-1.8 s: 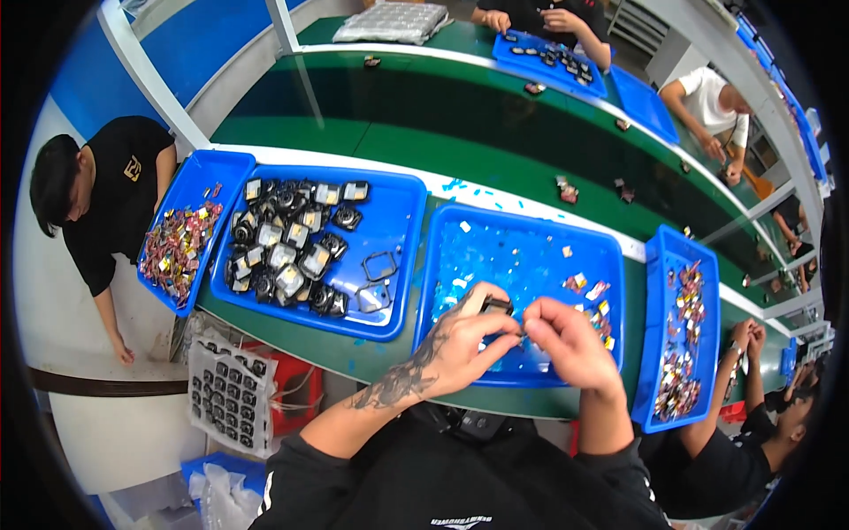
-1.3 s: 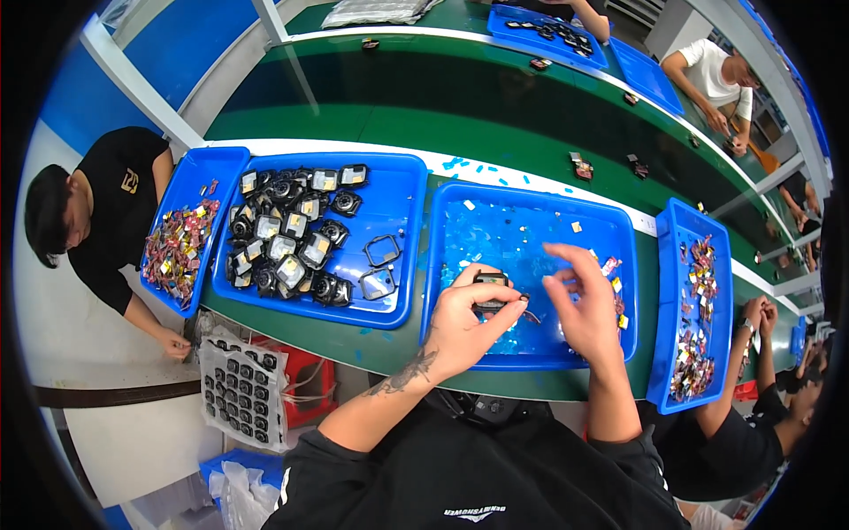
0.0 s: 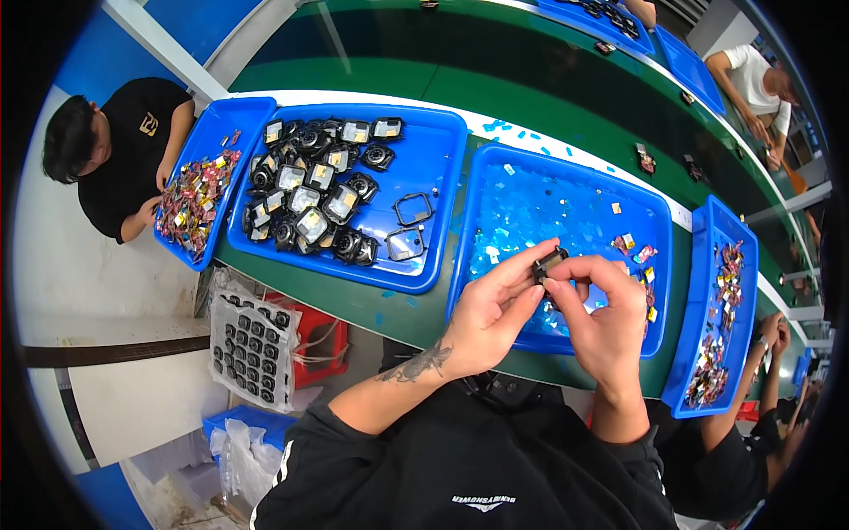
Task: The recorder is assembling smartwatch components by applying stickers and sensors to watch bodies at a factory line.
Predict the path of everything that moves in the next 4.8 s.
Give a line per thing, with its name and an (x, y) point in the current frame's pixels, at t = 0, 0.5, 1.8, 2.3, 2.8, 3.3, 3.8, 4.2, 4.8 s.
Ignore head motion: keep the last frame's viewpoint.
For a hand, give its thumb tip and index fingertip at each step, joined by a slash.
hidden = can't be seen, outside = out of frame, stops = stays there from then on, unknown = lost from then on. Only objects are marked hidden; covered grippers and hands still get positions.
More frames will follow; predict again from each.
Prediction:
black watch body: (549, 264) (563, 273) (536, 282) (527, 286) (587, 150) (700, 181) stops
red circuit board with battery: (549, 294) (560, 305) (543, 299) (511, 294) (576, 144) (697, 174) stops
black watch body: (387, 129) (387, 129) (387, 129) (387, 129) (387, 129) (387, 129) (386, 128) (419, 334) (478, 309)
left hand: (540, 294)/(549, 241) (530, 298)/(546, 251) (533, 311)/(545, 291) (525, 304)/(528, 253) (429, 213)/(425, 188) (410, 223)/(411, 211) (413, 325)/(422, 311) (407, 322)/(446, 310) (482, 309)/(488, 279)
right hand: (553, 283)/(559, 279) (545, 283)/(576, 277) (551, 309)/(569, 284) (537, 303)/(559, 272) (595, 165)/(604, 143) (613, 133)/(623, 124) (410, 138)/(406, 127) (468, 343)/(457, 335) (640, 259)/(647, 257)

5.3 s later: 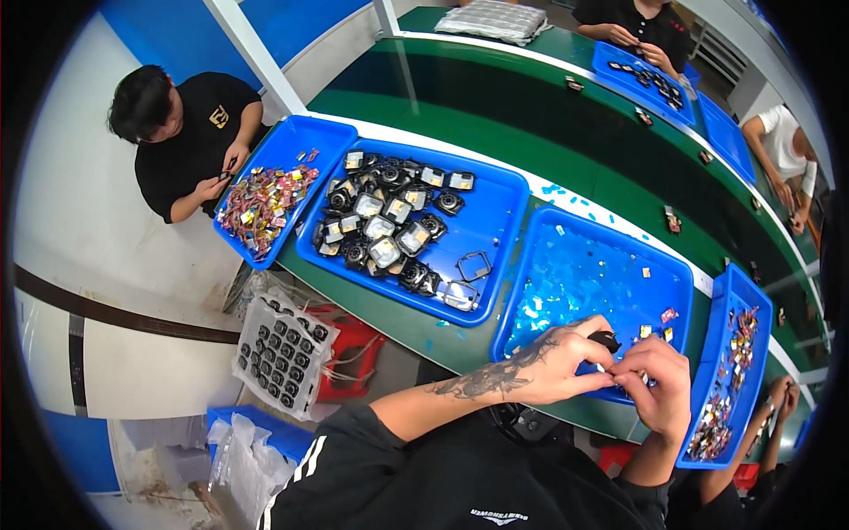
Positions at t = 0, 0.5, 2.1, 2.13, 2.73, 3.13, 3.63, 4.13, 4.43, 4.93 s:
black watch body: (604, 342) (582, 329) (616, 324) (616, 325) (616, 329) (608, 310) (600, 333) (591, 344) (587, 342) (578, 348)
red circuit board with battery: (617, 378) (604, 348) (619, 350) (620, 352) (623, 350) (613, 340) (618, 351) (614, 358) (605, 355) (594, 361)
left hand: (605, 383)/(609, 369) (595, 355)/(600, 345) (594, 342)/(602, 309) (593, 343)/(602, 310) (586, 351)/(601, 318) (581, 322)/(588, 286) (569, 351)/(593, 343) (568, 370)/(574, 359) (567, 369)/(573, 359) (559, 378)/(567, 366)
right hand: (619, 372)/(623, 367) (610, 340)/(619, 343) (613, 341)/(619, 338) (612, 342)/(617, 340) (601, 345)/(608, 345) (603, 359)/(621, 337) (600, 360)/(608, 348) (601, 362)/(615, 342) (593, 362)/(605, 336) (584, 372)/(595, 343)

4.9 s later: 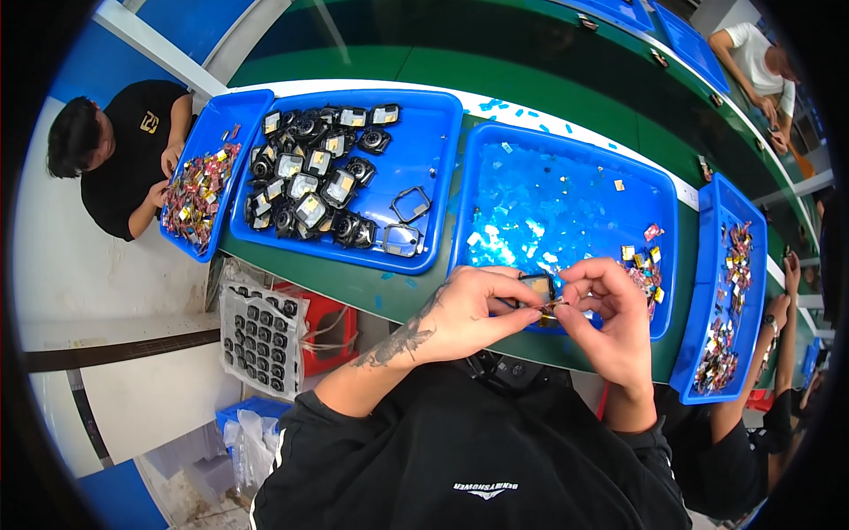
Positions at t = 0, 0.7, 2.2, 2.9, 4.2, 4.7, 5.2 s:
black watch body: (536, 288) (535, 282) (631, 121) stops
red circuit board with battery: (549, 310) (541, 307) (630, 123) stops
black watch body: hidden hidden hidden hidden hidden (482, 210) (566, 212)
red circuit board with battery: (653, 232) (653, 232) (653, 232) (653, 232) (653, 232) (658, 241) (619, 261)
left hand: (529, 320)/(537, 305) (533, 304)/(546, 265) (381, 151)/(345, 120) (445, 175)/(438, 144) (362, 172)/(355, 146) (467, 192)/(478, 182) (586, 261)/(597, 236)
right hand: (557, 310)/(564, 275) (552, 293)/(567, 261) (620, 119)/(625, 88) (590, 277)/(588, 245) (703, 269)/(705, 261) (661, 247)/(664, 244) (634, 271)/(631, 270)

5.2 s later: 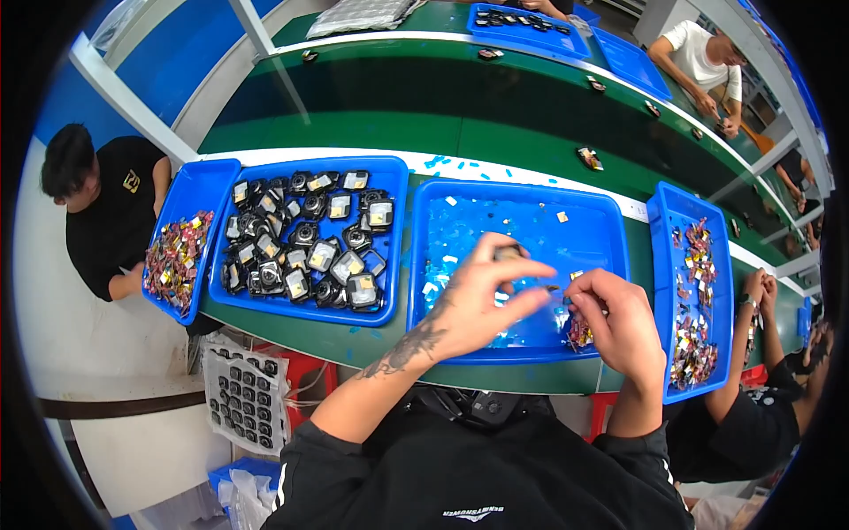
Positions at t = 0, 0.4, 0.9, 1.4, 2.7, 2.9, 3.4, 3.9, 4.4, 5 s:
black watch body: (508, 256) (490, 291) (446, 286) (464, 269) (508, 294) (508, 293) (488, 281) (493, 300) (506, 312) (498, 304)
red circuit board with battery: (562, 291) (547, 304) (505, 286) (533, 297) (514, 322) (511, 324) (505, 312) (514, 325) (508, 322) (503, 317)
left hand: (533, 297)/(541, 272) (542, 307)/(537, 302) (501, 293)/(502, 284) (483, 278)/(479, 235) (510, 314)/(521, 276) (509, 316)/(519, 278) (493, 297)/(506, 264) (499, 326)/(516, 307) (507, 335)/(516, 320) (508, 332)/(518, 299)
right hand: (581, 298)/(579, 297) (566, 295)/(566, 289) (540, 294)/(536, 278) (552, 295)/(548, 283) (525, 307)/(527, 302) (523, 309)/(526, 304) (529, 321)/(548, 290) (538, 324)/(543, 312) (535, 318)/(536, 311) (518, 323)/(538, 303)

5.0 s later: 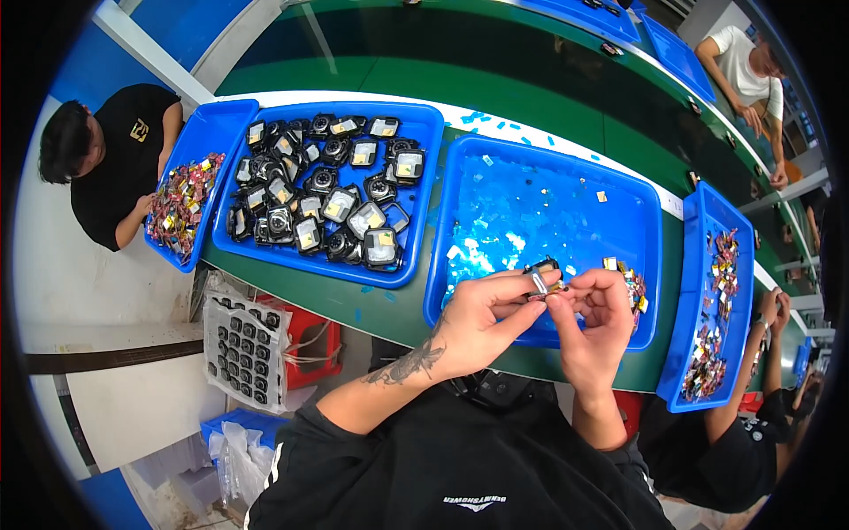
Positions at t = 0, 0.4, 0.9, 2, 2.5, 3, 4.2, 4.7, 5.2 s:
black watch body: (544, 273) (546, 278) (526, 272) (703, 163) stops
red circuit board with battery: (545, 289) (529, 291) (517, 285) (701, 152) stops
black watch body: hidden hidden hidden (476, 242) (512, 236) (534, 247) (484, 228) (482, 221) (471, 227)
red circuit board with battery: hidden hidden hidden (623, 273) (628, 269) (570, 276) hidden hidden hidden
left hand: (537, 307)/(551, 272) (539, 308)/(545, 252) (533, 296)/(536, 240) (468, 249)/(479, 214) (540, 277)/(566, 251) (566, 282)/(573, 268) (489, 226)/(489, 198) (483, 225)/(482, 193) (478, 228)/(474, 191)
right hand: (549, 298)/(573, 280) (549, 296)/(580, 274) (542, 288)/(564, 254) (629, 278)/(632, 265) (637, 271)/(630, 261) (579, 298)/(570, 267) unknown

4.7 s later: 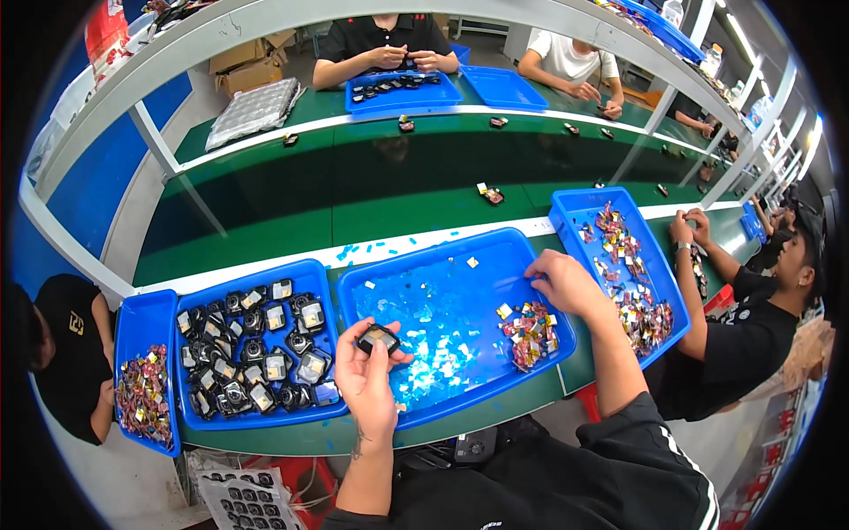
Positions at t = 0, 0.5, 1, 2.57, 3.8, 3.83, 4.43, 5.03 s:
black watch body: (378, 341) (372, 349) (434, 339) (427, 314) (450, 315) (450, 315) (450, 323) (442, 319)
red circuit board with battery: hidden (532, 315) (534, 305) (458, 322) (457, 346) (457, 345) (452, 353) (460, 352)
left hand: (380, 343)/(368, 319) (377, 348)/(362, 321) (458, 361)/(463, 335) (459, 336)/(455, 326) (447, 340)/(450, 304) (446, 340)/(450, 304) (442, 343)/(447, 309) (444, 350)/(459, 327)
right hand: (535, 284)/(533, 276) (532, 321)/(534, 311) (538, 321)/(541, 305) (490, 328)/(486, 319) (458, 332)/(456, 324) (457, 332)/(455, 324) (459, 330)/(472, 326) (472, 343)/(475, 328)

